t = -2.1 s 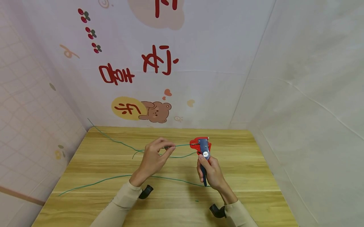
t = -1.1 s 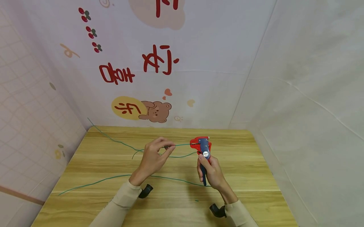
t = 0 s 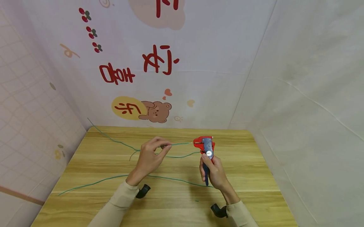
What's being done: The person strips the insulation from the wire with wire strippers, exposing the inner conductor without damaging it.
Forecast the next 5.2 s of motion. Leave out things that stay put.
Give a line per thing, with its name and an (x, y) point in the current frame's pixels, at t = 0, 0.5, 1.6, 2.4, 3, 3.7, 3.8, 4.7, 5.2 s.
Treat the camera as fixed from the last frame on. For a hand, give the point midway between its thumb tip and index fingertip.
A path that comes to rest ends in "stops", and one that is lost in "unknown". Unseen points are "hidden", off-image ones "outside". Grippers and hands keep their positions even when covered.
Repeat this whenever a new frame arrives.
red and blue wire stripper: (208, 153) (208, 153) (213, 157) (220, 157) (227, 156) (231, 156) (232, 155) (238, 155) (239, 155)
short green wire: (159, 146) (160, 146) (159, 149) (159, 157) (162, 167) (166, 173) (167, 173) (174, 175) (176, 176)
left hand: (171, 147) (170, 147) (172, 153) (174, 161) (178, 171) (184, 176) (185, 176) (191, 178) (193, 179)
right hand: (201, 163) (201, 162) (206, 166) (212, 166) (218, 162) (222, 162) (223, 162) (230, 161) (231, 161)

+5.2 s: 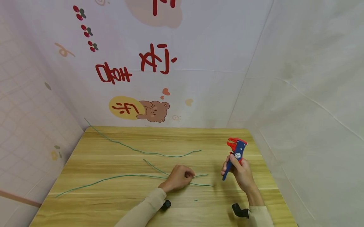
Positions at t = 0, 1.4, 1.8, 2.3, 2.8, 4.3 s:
left hand: (192, 179) (183, 164) (178, 158) (178, 156) (177, 157) (175, 161)

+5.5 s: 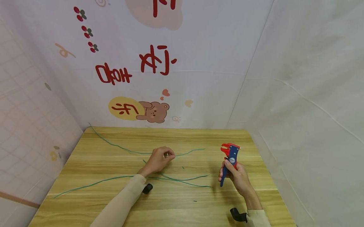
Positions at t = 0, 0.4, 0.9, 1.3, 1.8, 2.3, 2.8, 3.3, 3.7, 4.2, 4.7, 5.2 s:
red and blue wire stripper: (231, 160) (230, 159) (227, 159) (223, 160) (219, 161) stops
right hand: (225, 166) (223, 166) (219, 166) (214, 166) (212, 169) (211, 170) stops

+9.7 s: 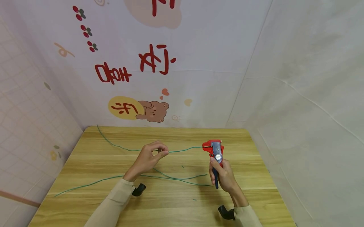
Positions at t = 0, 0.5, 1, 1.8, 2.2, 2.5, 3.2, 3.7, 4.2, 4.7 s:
red and blue wire stripper: (217, 156) (217, 157) (233, 155) (232, 155) (231, 155) (230, 156) stops
long green wire: (143, 151) (143, 151) (133, 150) (138, 151) (140, 153) (142, 153) (144, 154) (145, 155) (144, 156) (143, 162)
left hand: (168, 155) (167, 154) (158, 152) (166, 156) (170, 159) (173, 161) (176, 163) (177, 165) (177, 167) (177, 169)
right hand: (211, 167) (213, 167) (226, 163) (224, 163) (223, 164) (223, 164) (221, 165) stops

